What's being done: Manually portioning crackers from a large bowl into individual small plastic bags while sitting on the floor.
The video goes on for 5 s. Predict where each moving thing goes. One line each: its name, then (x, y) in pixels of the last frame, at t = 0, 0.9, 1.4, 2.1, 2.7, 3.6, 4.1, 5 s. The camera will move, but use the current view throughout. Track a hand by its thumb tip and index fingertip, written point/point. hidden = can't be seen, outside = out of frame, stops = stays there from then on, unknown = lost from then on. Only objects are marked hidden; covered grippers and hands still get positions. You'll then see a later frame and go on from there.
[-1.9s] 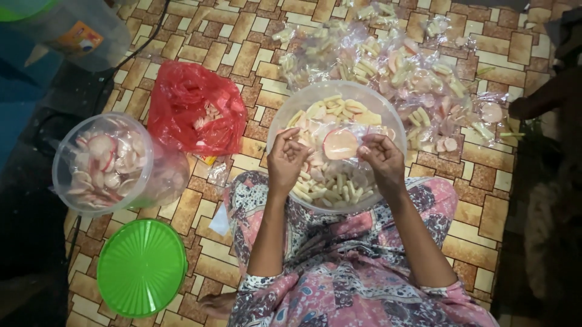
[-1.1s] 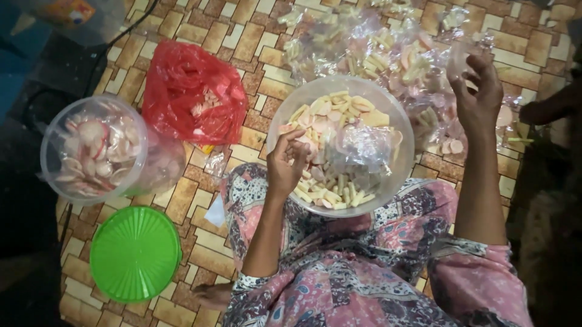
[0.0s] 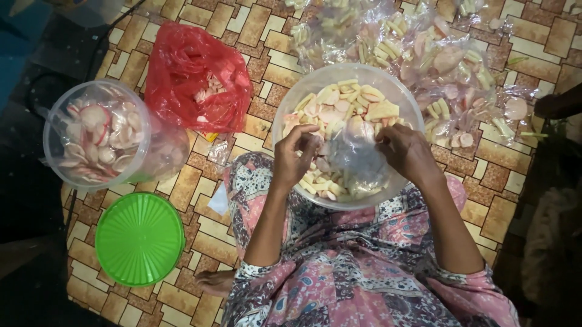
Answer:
small clear plastic bag: (353, 147) (354, 152) (364, 151) (337, 137) (342, 142) (350, 145) stops
left hand: (316, 139)/(318, 130) (327, 155)/(326, 137) (318, 147)/(317, 133) (312, 143)/(316, 139) (313, 139)/(317, 131) (338, 164)/(340, 159) (333, 161)/(332, 160) (334, 163)/(334, 156)
right hand: (378, 149)/(378, 142) (384, 150)/(386, 148) (404, 144)/(406, 140) (363, 140)/(361, 140) (358, 141)/(356, 139) (336, 167)/(339, 161) (341, 157)/(346, 155) (352, 156)/(340, 160)

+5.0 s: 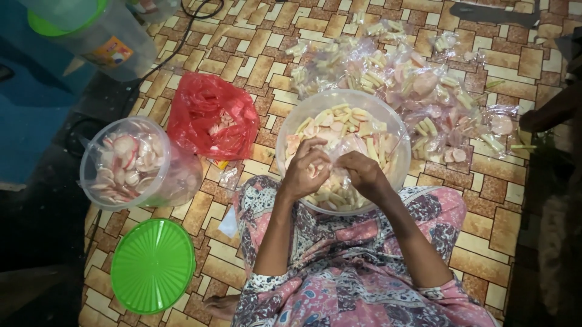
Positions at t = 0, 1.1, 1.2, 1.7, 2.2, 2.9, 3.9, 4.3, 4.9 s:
small clear plastic bag: (338, 154) (340, 155) (339, 156) (334, 155) (338, 160) (340, 164) (306, 139) stops
left hand: (328, 166)/(328, 160) (332, 168)/(331, 157) (328, 166)/(328, 157) (323, 165)/(323, 152) (328, 165)/(326, 162) (332, 166)/(332, 162) (291, 143)/(291, 144) stops
right hand: (345, 164)/(335, 168) (352, 157)/(339, 163) (355, 157)/(340, 163) (347, 162)/(341, 171) (350, 168)/(345, 175) (358, 173)/(346, 172) (336, 149)/(333, 140) (326, 204)/(301, 180) (327, 206)/(304, 193)

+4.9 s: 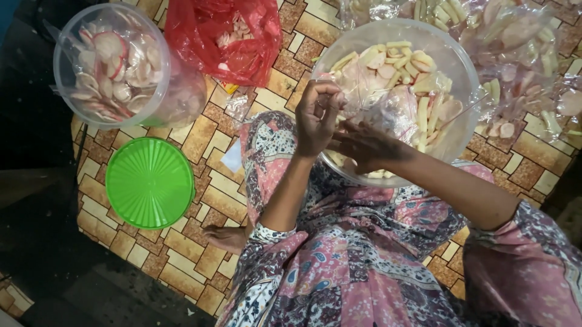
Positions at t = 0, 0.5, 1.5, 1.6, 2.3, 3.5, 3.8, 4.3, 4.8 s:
small clear plastic bag: (356, 94) (358, 92) (360, 90) (360, 90) (358, 93) (361, 96) (360, 97) (374, 108) (383, 114)
bunch of empty clear plastic bags: (396, 113) (396, 113) (421, 75) (425, 74) (433, 85) stops
few pale yellow stick crackers: hidden hidden hidden hidden hidden (389, 98) (377, 96) (390, 108) (400, 115)
left hand: (338, 95)/(338, 93) (343, 96)/(342, 95) (344, 96)/(344, 96) (344, 97)/(344, 96) (341, 97)/(341, 95) (341, 97)/(340, 96) (342, 99)/(341, 99) (358, 109)/(355, 107) (361, 113)/(360, 111)
right hand: (354, 169)/(331, 149) (358, 154)/(346, 147) (417, 115)/(400, 97) (420, 107)/(404, 88) (370, 165)/(353, 167) (394, 118)/(393, 106) (376, 110)/(380, 88) (397, 114)/(405, 107) (410, 121)/(415, 112)

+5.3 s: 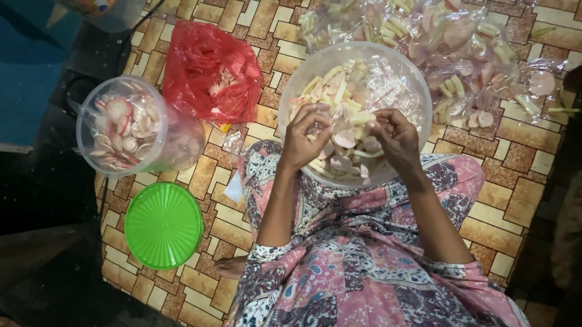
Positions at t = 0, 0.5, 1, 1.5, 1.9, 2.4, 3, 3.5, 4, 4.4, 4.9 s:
small clear plastic bag: (346, 120) (346, 117) (334, 112) (333, 117) (332, 122) (332, 128) (335, 132) stops
few pale yellow stick crackers: (361, 118) (362, 114) (348, 110) (348, 114) (343, 120) (338, 125) (334, 128) (334, 125) hidden hidden hidden
left hand: (332, 127)/(329, 123) (335, 127)/(331, 125) (327, 120)/(323, 111) (331, 127)/(325, 108) (334, 131)/(329, 113) (334, 134)/(328, 110) (335, 137)/(339, 117) (337, 139)/(336, 120) (338, 140)/(336, 128) (336, 131)/(334, 112) (337, 142)/(338, 126)
right hand: (367, 127)/(370, 117) (370, 119)/(373, 111) (352, 115)/(354, 108) (353, 118)/(353, 112) (349, 123)/(349, 117) (343, 133)/(345, 125) (343, 139)/(341, 116) (344, 131)/(339, 128) (351, 126)/(345, 123) stops

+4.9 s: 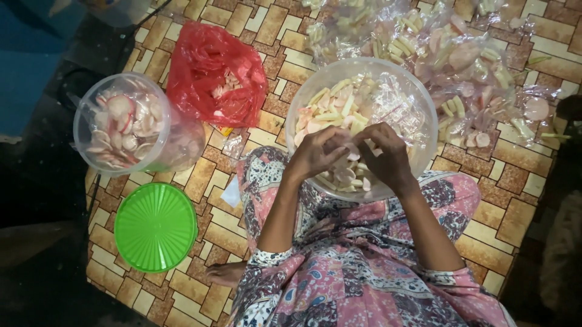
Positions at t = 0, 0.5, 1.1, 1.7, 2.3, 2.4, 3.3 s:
small clear plastic bag: (346, 147) (345, 140) (345, 140) (344, 136) (336, 128) (334, 128) (344, 134)
few pale yellow stick crackers: hidden (336, 148) (333, 146) (331, 140) (319, 130) (318, 130) (322, 133)
left hand: (345, 155)/(348, 139) (334, 137)/(336, 122) (347, 154)/(349, 132) (342, 146)/(341, 135) (330, 132)/(326, 126) stops
right hand: (356, 142)/(356, 140) (362, 136)/(363, 137) (356, 143)/(357, 138) (363, 139)/(358, 133) (364, 122)/(358, 109) (360, 131)/(355, 116) (366, 141)/(364, 131)

